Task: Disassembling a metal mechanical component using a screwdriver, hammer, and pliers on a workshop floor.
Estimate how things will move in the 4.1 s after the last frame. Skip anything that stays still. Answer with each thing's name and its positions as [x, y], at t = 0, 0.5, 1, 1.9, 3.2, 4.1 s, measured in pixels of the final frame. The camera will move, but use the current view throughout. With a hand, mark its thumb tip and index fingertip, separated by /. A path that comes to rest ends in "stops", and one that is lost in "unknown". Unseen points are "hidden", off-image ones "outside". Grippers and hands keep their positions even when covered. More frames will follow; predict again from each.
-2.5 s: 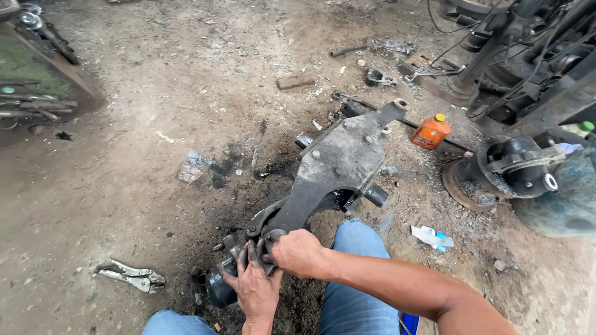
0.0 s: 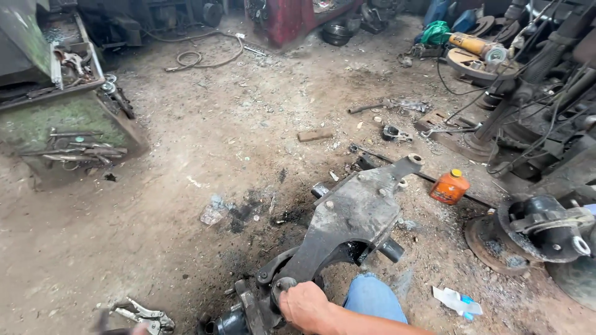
right hand: [290, 308]/[291, 304] [285, 318]/[287, 301] [288, 311]/[297, 305] [293, 304]/[282, 290] [295, 308]/[282, 292] [291, 310]/[277, 296]

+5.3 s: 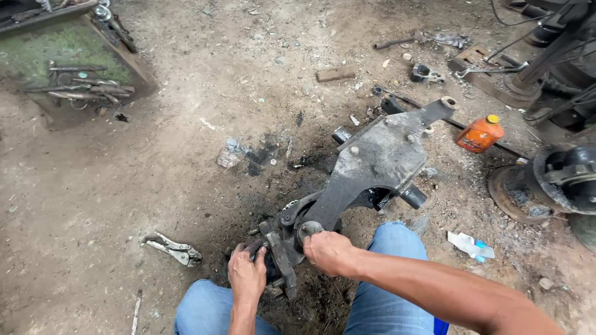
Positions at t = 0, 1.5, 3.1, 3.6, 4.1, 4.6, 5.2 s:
metal ring wrench: hidden hidden hidden hidden hidden [427, 324] [485, 240]
right hand: [313, 246]/[312, 247] [318, 247]/[315, 242] [316, 242]/[312, 258] [326, 252]/[318, 258] [408, 205]/[402, 202] [455, 304]/[459, 317] [484, 249]/[480, 252]

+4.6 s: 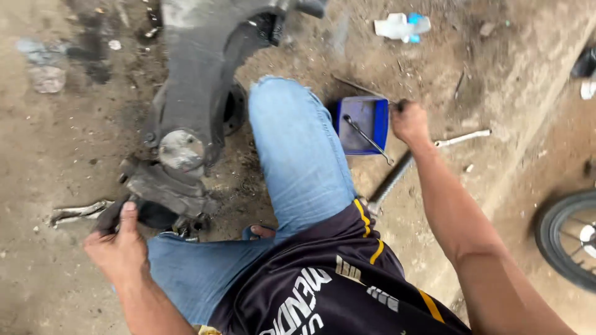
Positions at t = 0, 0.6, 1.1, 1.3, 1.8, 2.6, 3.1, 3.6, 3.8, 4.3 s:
metal ring wrench: [368, 140] [401, 29] [182, 155] [168, 142] [206, 220] [133, 122] [164, 207] [150, 162] [154, 146] [153, 165]
left hand: [130, 205]/[129, 201] [121, 195]/[112, 188] [146, 178]/[116, 172] [162, 178]/[131, 179] [174, 165]/[127, 164] [129, 161]/[130, 159] [139, 150]/[125, 153] [105, 162]/[108, 158] [133, 157]/[133, 153] [137, 153]/[134, 152]
right hand: [391, 107]/[397, 117] [403, 40]/[399, 46] [190, 146]/[200, 139] [183, 148]/[184, 139] [206, 198]/[211, 205] [150, 134]/[169, 124] [178, 200]/[192, 194] [170, 154]/[202, 160] [158, 138]/[190, 134] [182, 171]/[197, 170]

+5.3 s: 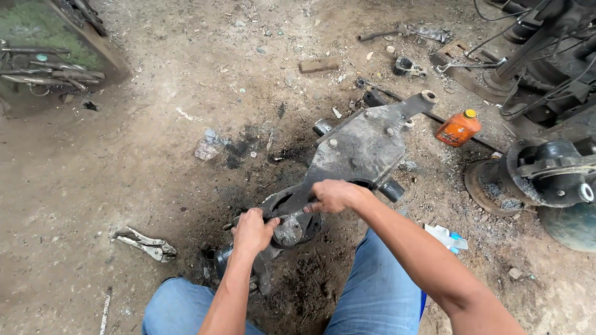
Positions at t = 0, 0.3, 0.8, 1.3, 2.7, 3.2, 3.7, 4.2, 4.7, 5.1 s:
metal ring wrench: [311, 208] [302, 198] [315, 223] [275, 270] [298, 266] [317, 219] [321, 227] [317, 242] [308, 255] [306, 258]
right hand: [303, 212]/[311, 206] [294, 203]/[309, 200] [310, 226]/[318, 228] [273, 269]/[270, 274] [297, 271]/[296, 279] [315, 219]/[330, 228] [320, 224]/[336, 234] [315, 241]/[327, 258] [308, 251]/[312, 266] [304, 255]/[309, 269]

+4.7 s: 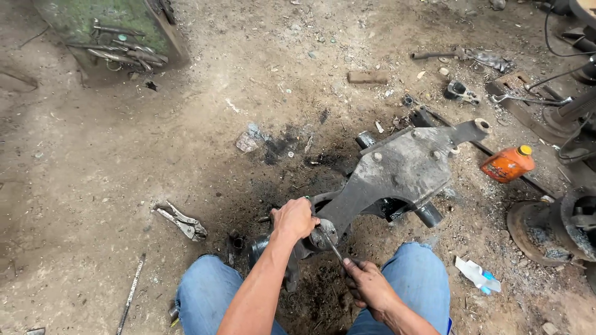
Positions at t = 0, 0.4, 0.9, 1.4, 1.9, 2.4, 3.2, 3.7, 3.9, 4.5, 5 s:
metal ring wrench: [343, 262] [341, 264] [333, 266] [334, 265] [364, 259] [328, 284] [363, 252] [353, 230] [357, 249] [337, 280] [358, 267]
left hand: [319, 221]/[309, 215] [320, 222]/[309, 214] [319, 221]/[307, 217] [319, 220]/[304, 217] [321, 242]/[311, 239] [326, 242]/[314, 236] [321, 246]/[312, 242] [317, 246]/[307, 242] [317, 245]/[309, 243] [316, 241]/[312, 237] [305, 230]/[298, 227]
right hand: [343, 258]/[345, 273] [338, 261]/[342, 275] [334, 263]/[332, 276] [334, 263]/[331, 278] [364, 260]/[380, 275] [327, 287]/[328, 291] [357, 251]/[370, 263] [350, 231]/[359, 230] [355, 248]/[365, 249] [330, 278]/[328, 291] [348, 262]/[352, 275]

